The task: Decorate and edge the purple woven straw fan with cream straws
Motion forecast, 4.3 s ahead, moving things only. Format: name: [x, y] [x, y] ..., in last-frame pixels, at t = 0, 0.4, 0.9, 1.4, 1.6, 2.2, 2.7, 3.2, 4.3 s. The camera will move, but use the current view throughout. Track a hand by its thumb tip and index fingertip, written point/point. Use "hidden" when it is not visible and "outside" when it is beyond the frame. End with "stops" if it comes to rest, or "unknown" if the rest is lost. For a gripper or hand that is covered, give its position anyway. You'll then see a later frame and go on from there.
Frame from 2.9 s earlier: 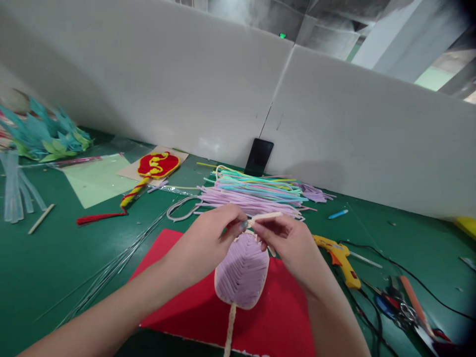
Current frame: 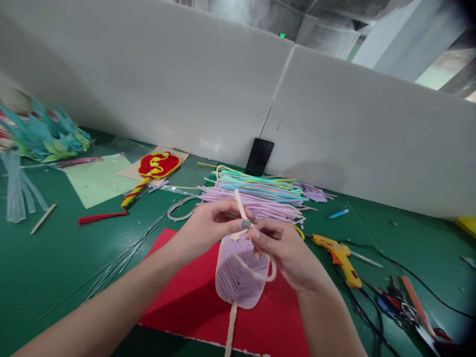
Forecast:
cream pipe cleaner straw: [249, 230] [247, 253] [246, 226] [245, 216] [244, 219] [242, 237] [243, 233] [249, 214] [260, 264]
left hand: [247, 221]/[248, 221] [252, 238]/[241, 244] [241, 208]/[243, 214] [246, 217]/[247, 215] [244, 219]/[244, 220] [249, 225]/[250, 233] [252, 225]/[249, 235] [248, 221]/[245, 235] [262, 248]/[257, 255]
right hand: [249, 232]/[250, 243] [249, 261]/[249, 268] [244, 226]/[232, 229] [248, 222]/[241, 229] [244, 226]/[234, 235] [253, 217]/[251, 223] [261, 212]/[259, 219] [256, 213]/[255, 218] [260, 222]/[260, 233]

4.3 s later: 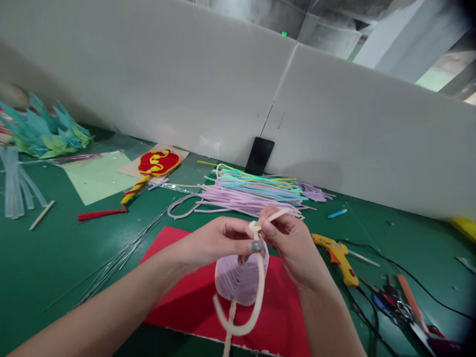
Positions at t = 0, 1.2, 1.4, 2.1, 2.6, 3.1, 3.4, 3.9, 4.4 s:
cream pipe cleaner straw: [260, 262] [229, 203] [242, 204] [232, 200] [215, 209] [212, 218] [230, 262] [238, 284] [230, 253]
left hand: [263, 246]/[258, 253] [239, 208]/[231, 201] [248, 214]/[246, 207] [247, 216]/[244, 217] [240, 218]/[240, 222] [240, 217]/[241, 220] [248, 239]/[260, 242] [247, 251]/[268, 250] [250, 235]/[266, 232]
right hand: [261, 220]/[261, 232] [264, 210]/[264, 223] [262, 212]/[263, 223] [257, 215]/[259, 227] [251, 221]/[253, 226] [264, 205]/[257, 222] [263, 209]/[259, 222] [260, 213]/[260, 223] [272, 205]/[270, 216]

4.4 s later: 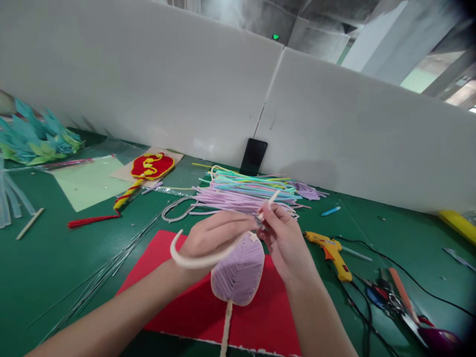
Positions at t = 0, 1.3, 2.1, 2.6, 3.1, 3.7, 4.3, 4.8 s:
cream pipe cleaner straw: [223, 254] [207, 277] [206, 281] [203, 281] [203, 285] [206, 230] [218, 209] [217, 212]
left hand: [242, 235]/[258, 231] [250, 224]/[247, 241] [253, 229]/[247, 245] [250, 223]/[249, 241] [250, 225]/[249, 249] [240, 220]/[243, 219] [234, 213]/[235, 214] [234, 214]/[237, 215]
right hand: [264, 205]/[262, 215] [249, 214]/[249, 224] [261, 204]/[251, 218] [259, 205]/[248, 215] [257, 208]/[247, 218] [272, 200]/[265, 204] [247, 212]/[248, 213] [247, 212]/[247, 214]

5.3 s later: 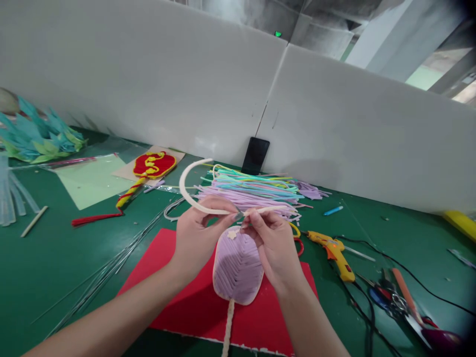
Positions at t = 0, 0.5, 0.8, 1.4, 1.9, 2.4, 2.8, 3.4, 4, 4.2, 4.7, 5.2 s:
cream pipe cleaner straw: [216, 211] [226, 213] [226, 205] [247, 204] [271, 204] [261, 198] [247, 200] [255, 218] [251, 252] [246, 280] [246, 285] [226, 280]
left hand: [233, 213]/[235, 214] [246, 225]/[245, 229] [242, 215]/[239, 222] [250, 231]/[249, 240] [247, 227]/[251, 229] [247, 220]/[243, 221] [250, 225]/[246, 228] [245, 217]/[240, 215] [233, 240]/[228, 230] [235, 260]/[231, 243] [246, 282]/[241, 259] [218, 256]/[228, 253]
right hand: [250, 212]/[249, 216] [254, 221]/[256, 230] [249, 221]/[250, 227] [249, 218]/[247, 220] [267, 203]/[266, 213] [255, 211]/[254, 213] [252, 217]/[250, 219] [252, 218]/[244, 214] [248, 251]/[247, 241] [241, 255]/[240, 250] [252, 268]/[249, 267] [231, 285]/[223, 277]

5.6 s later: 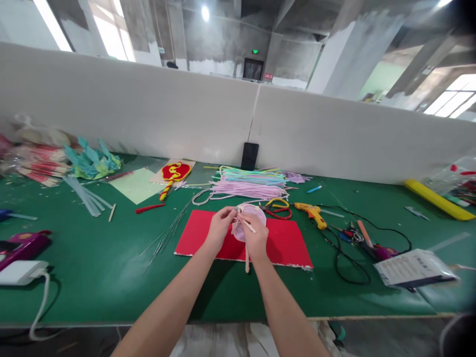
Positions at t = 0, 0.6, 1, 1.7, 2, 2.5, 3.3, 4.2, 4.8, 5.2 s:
left hand: [238, 210]/[238, 212] [240, 210]/[238, 214] [242, 210]/[238, 217] [240, 211]/[240, 218] [241, 213]/[241, 220] [242, 210]/[239, 220] [242, 215]/[240, 219] [244, 213]/[239, 220] [244, 214]/[241, 219] [243, 217]/[242, 223]
right hand: [242, 220]/[238, 216] [243, 216]/[241, 215] [244, 214]/[244, 214] [246, 214]/[247, 216] [247, 214]/[248, 217] [245, 216]/[247, 219] [246, 217]/[248, 221] [246, 214]/[247, 216] stops

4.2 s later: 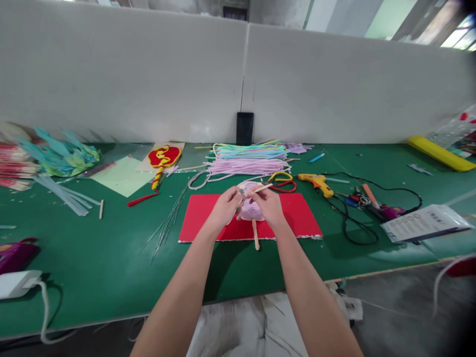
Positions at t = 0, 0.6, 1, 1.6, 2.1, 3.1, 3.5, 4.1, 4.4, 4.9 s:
cream pipe cleaner straw: [244, 197] [244, 203] [247, 194] [247, 194] [250, 201] [246, 192] [247, 192] [245, 192] [244, 194] [243, 188]
left hand: [246, 191]/[241, 200] [245, 192]/[244, 198] [245, 196]/[245, 202] [244, 192]/[246, 199] [229, 184]/[232, 182] [242, 192]/[242, 197] [244, 197]/[247, 202] [240, 196]/[243, 201] [238, 194]/[243, 197] [244, 193]/[247, 194]
right hand: [249, 192]/[249, 195] [250, 189]/[251, 195] [250, 191]/[249, 192] [251, 190]/[251, 191] [268, 183]/[267, 183] [248, 191]/[248, 192] [251, 191]/[251, 191] [247, 193]/[245, 191] [247, 193]/[246, 189] [252, 188]/[253, 190]

